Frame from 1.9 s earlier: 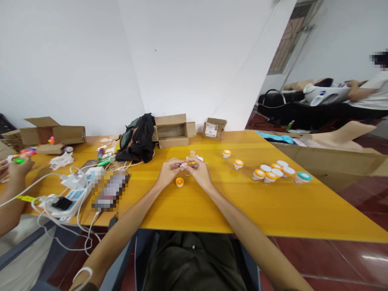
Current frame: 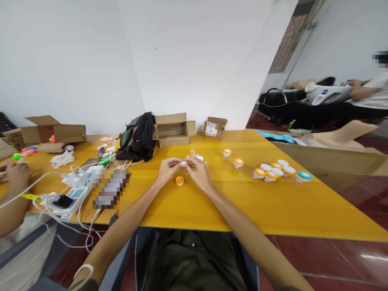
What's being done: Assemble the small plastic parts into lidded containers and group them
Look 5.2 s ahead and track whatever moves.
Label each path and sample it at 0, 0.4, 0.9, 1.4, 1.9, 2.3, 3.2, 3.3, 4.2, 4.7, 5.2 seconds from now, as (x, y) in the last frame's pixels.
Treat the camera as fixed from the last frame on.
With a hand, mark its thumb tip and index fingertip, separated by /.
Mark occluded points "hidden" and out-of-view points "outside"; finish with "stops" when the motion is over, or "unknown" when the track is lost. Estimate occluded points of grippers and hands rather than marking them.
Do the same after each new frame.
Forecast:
orange-rimmed round base: (179, 181) (179, 181) (179, 181) (179, 181) (179, 181) (180, 181) (181, 182) (181, 183) (180, 173) (183, 170) (185, 169)
small white plastic insert: (184, 164) (183, 165) (183, 164) (183, 164) (184, 168) (181, 177) (180, 179) (180, 178) (179, 169) (180, 166) (180, 166)
left hand: (185, 165)/(182, 163) (185, 166)/(182, 164) (184, 166)/(182, 164) (185, 165)/(182, 164) (181, 174)/(182, 168) (182, 187)/(181, 181) (183, 187)/(182, 181) (184, 187)/(182, 182) (183, 178)/(182, 172) (185, 174)/(185, 166) (184, 174)/(186, 166)
right hand: (183, 164)/(181, 164) (183, 165)/(179, 165) (183, 165)/(180, 165) (183, 164)/(181, 165) (183, 167)/(180, 168) (181, 177)/(176, 178) (180, 179)/(177, 179) (180, 179)/(178, 179) (183, 169)/(184, 176) (186, 169)/(183, 168) (185, 165)/(183, 172)

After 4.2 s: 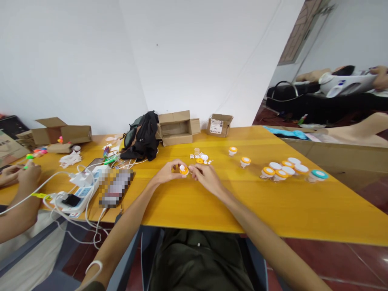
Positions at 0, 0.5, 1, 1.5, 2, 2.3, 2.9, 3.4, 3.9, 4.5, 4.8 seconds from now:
orange-rimmed round base: (184, 172) (187, 169) (188, 168) (189, 169) (187, 166) stops
small white plastic insert: (182, 168) (183, 165) (184, 165) (184, 164) (183, 163) stops
left hand: (187, 178)/(186, 171) (189, 174)/(189, 165) (188, 173)/(190, 165) (189, 173)/(190, 165) (188, 170)/(189, 164) (189, 171)/(190, 165) (189, 169)/(190, 164) stops
right hand: (187, 168)/(188, 175) (189, 168)/(186, 168) (189, 164)/(187, 171) (188, 160)/(186, 173) (188, 163)/(184, 172) (190, 159)/(186, 174) (190, 164)/(185, 170) (190, 159)/(186, 173) (190, 163)/(186, 171) stops

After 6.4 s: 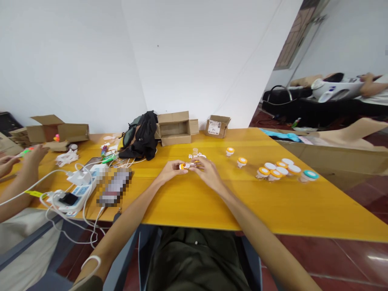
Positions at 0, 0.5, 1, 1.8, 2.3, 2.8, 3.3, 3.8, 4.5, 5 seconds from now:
left hand: (189, 173)/(186, 167) (189, 173)/(190, 167) (189, 174)/(187, 165) (188, 170)/(186, 164) (189, 172)/(187, 165) (187, 167)/(187, 166) (187, 166)/(186, 167) (186, 165)/(186, 158) (187, 165)/(187, 166) (187, 167)/(187, 163)
right hand: (189, 169)/(189, 164) (189, 170)/(187, 167) (187, 167)/(191, 174) (188, 170)/(188, 166) (188, 165)/(193, 174) (187, 169)/(187, 168) (187, 167)/(187, 170) (189, 163)/(192, 172) stops

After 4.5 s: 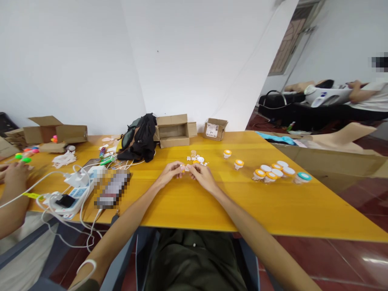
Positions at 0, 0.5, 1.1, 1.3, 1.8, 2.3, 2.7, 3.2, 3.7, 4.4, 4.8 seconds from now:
orange-rimmed round base: (182, 167) (182, 166) (185, 172) (186, 173) (238, 172) stops
clear plastic cup: (187, 168) (188, 166) (189, 174) (203, 174) (236, 176) stops
orange plastic disc: hidden hidden (196, 163) (196, 163) (196, 163) (196, 163) (196, 163) (192, 164) (183, 171) (188, 178) (188, 178)
clear plastic cup: (193, 154) (193, 154) (193, 154) (193, 154) (193, 154) (193, 154) (193, 154) (191, 156) (187, 161) (181, 167) (179, 167)
left hand: (185, 167)/(185, 168) (186, 169)/(186, 165) (189, 173)/(187, 171) (191, 176)/(187, 172) (189, 174)/(187, 175) (181, 171)/(183, 174) (179, 170)/(181, 172) (179, 169)/(181, 170) (181, 167)/(180, 162) (182, 172)/(184, 167) (182, 172)/(187, 166)
right hand: (186, 165)/(189, 174) (187, 165)/(189, 171) (184, 178)/(186, 175) (187, 181)/(185, 175) (231, 174)/(234, 169) (219, 183)/(219, 168) (190, 170)/(198, 153) (186, 166)/(185, 155) (181, 176)/(178, 162) (201, 161)/(196, 160) (206, 170)/(195, 168)

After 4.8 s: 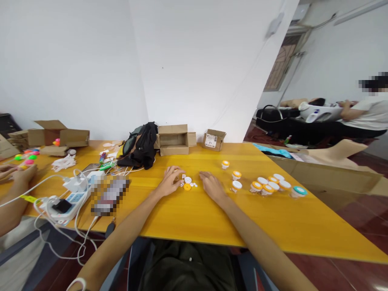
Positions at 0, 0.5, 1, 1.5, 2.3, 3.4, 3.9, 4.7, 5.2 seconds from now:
left hand: (181, 181)/(186, 174) (182, 183)/(186, 178) (175, 176)/(178, 172) (187, 194)/(188, 188) (191, 187)/(192, 183) (189, 192)/(192, 188) (188, 193)/(190, 187) stops
right hand: (205, 180)/(194, 177) (204, 185)/(191, 182) (192, 184)/(188, 185) (193, 184)/(190, 186) (198, 176)/(195, 179) (194, 184)/(193, 186) stops

